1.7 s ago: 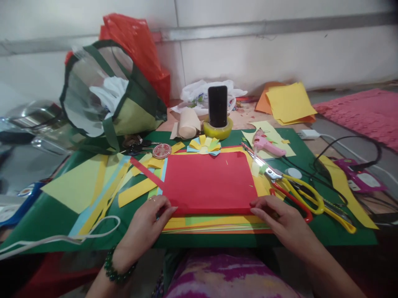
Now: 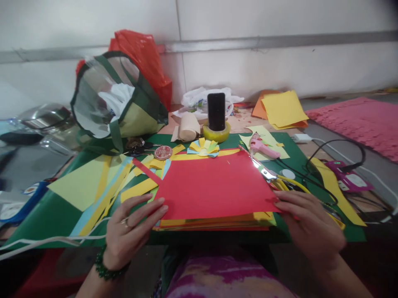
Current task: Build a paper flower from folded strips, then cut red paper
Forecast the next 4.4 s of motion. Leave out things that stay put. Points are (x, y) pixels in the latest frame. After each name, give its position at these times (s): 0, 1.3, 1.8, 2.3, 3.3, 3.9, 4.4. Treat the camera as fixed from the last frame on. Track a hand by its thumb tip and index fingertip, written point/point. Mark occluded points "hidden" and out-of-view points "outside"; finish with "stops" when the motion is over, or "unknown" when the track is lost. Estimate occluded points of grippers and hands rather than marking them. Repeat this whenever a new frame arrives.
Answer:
red paper sheet: (213, 189) (209, 184) (208, 175) stops
left hand: (150, 219)/(168, 211) (176, 207)/(171, 215) (183, 204)/(192, 204) (184, 205)/(186, 211) (180, 203)/(176, 209) (174, 201)/(171, 208) (173, 201)/(173, 202)
right hand: (276, 206)/(268, 207) (242, 207)/(246, 216) (247, 203)/(240, 205) (242, 206)/(238, 211) (242, 202)/(243, 210) stops

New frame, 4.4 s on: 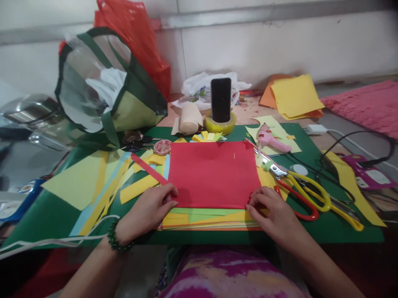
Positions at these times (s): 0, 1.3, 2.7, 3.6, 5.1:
left hand: (176, 200)/(176, 200) (211, 208)/(207, 209) (212, 208)/(228, 203) (211, 211)/(226, 206) (181, 214)/(192, 202)
right hand: (250, 202)/(252, 212) (237, 204)/(236, 210) (237, 204)/(240, 209) (260, 203)/(261, 211) (248, 217)/(229, 211)

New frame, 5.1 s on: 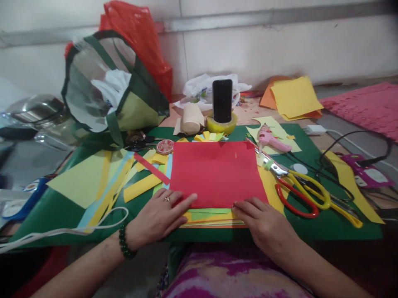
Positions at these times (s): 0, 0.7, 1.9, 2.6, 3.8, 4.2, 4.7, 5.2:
left hand: (184, 212)/(194, 200) (182, 198)/(176, 204) (173, 207)/(192, 202) (189, 209)/(188, 202) (173, 202)/(179, 195) (177, 210)/(197, 204) (169, 214)/(184, 205) (153, 215)/(175, 206)
right hand: (250, 214)/(231, 209) (237, 208)/(229, 206) (226, 215)/(209, 208) (225, 214)/(209, 209) (225, 213)/(210, 209) (224, 215)/(208, 209) (210, 219)/(195, 209) (218, 219)/(202, 208)

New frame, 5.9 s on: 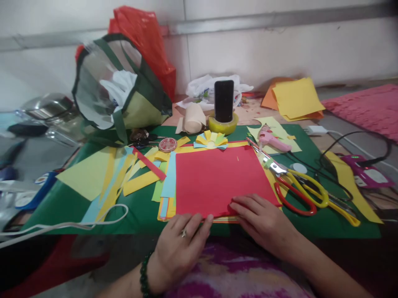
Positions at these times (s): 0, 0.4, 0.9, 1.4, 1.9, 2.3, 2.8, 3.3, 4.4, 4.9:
red paper sheet: (221, 182) (220, 175) (219, 174) (219, 173) (218, 175) (219, 174) (218, 177) (215, 176) (220, 176) (220, 176)
yellow and black utility knife: (341, 209) (341, 209) (341, 209) (341, 209) (341, 209) (341, 209) (337, 199) hidden (312, 235) (305, 233)
left hand: (196, 229)/(208, 217) (199, 212)/(212, 202) (211, 220)/(217, 204) (214, 217)/(217, 204) (218, 224)/(223, 204) (219, 223)/(223, 203) (230, 207)/(232, 196) (236, 201)/(234, 203) (270, 252)/(273, 207) unknown
right hand: (241, 211)/(230, 206) (236, 206)/(225, 204) (235, 210)/(225, 205) (235, 211)/(223, 207) (259, 211)/(244, 206) (293, 212)/(275, 209) (346, 200)/(335, 194) unknown

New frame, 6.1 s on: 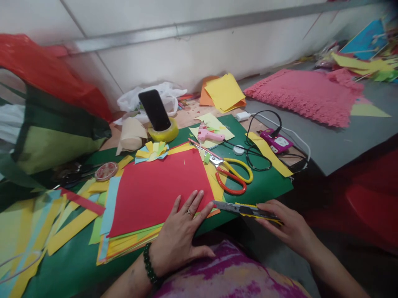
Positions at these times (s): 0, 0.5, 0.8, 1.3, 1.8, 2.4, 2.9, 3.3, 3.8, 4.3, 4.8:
red paper sheet: (162, 190) (161, 189) (162, 190) (161, 190) (163, 193) (168, 194) stops
yellow and black utility knife: (248, 212) (243, 213) (240, 213) (237, 215) (241, 217) (239, 213) (239, 215) (231, 219) stops
left hand: (216, 258)/(213, 203) (217, 258)/(213, 203) (204, 257)/(203, 203) (203, 260)/(203, 206) (208, 258)/(205, 204) (203, 249)/(202, 204) (205, 255)/(203, 204) (206, 256)/(202, 205) (193, 259)/(193, 210) (196, 261)/(196, 210) (198, 262)/(196, 209)
right hand: (260, 216)/(254, 207) (254, 218)/(249, 210) (254, 219)/(249, 210) (250, 220)/(244, 212) (253, 223)/(249, 214) (250, 218)/(245, 210) (250, 220)/(245, 212) (244, 223)/(238, 215) (242, 224)/(236, 216) stops

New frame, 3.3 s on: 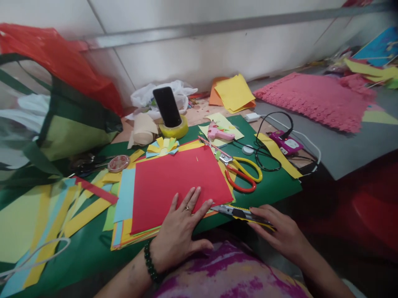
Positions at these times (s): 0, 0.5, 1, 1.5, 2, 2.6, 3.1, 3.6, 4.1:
yellow and black utility knife: (241, 214) (239, 214) (240, 214) (240, 213) (233, 216) (229, 217) (231, 216) (226, 218) (225, 217)
left hand: (216, 248)/(212, 200) (203, 251)/(203, 204) (206, 252)/(206, 204) (207, 253)/(205, 203) (204, 254)/(202, 202) (197, 252)/(198, 206) (198, 253)/(198, 205) (196, 254)/(195, 205) (184, 253)/(184, 204)
right hand: (254, 219)/(248, 211) (252, 220)/(246, 212) (252, 219)/(247, 210) (250, 218)/(245, 209) (246, 220)/(240, 212) (243, 223)/(237, 213) (244, 222)/(238, 213) (239, 223)/(233, 215) (237, 223)/(233, 215)

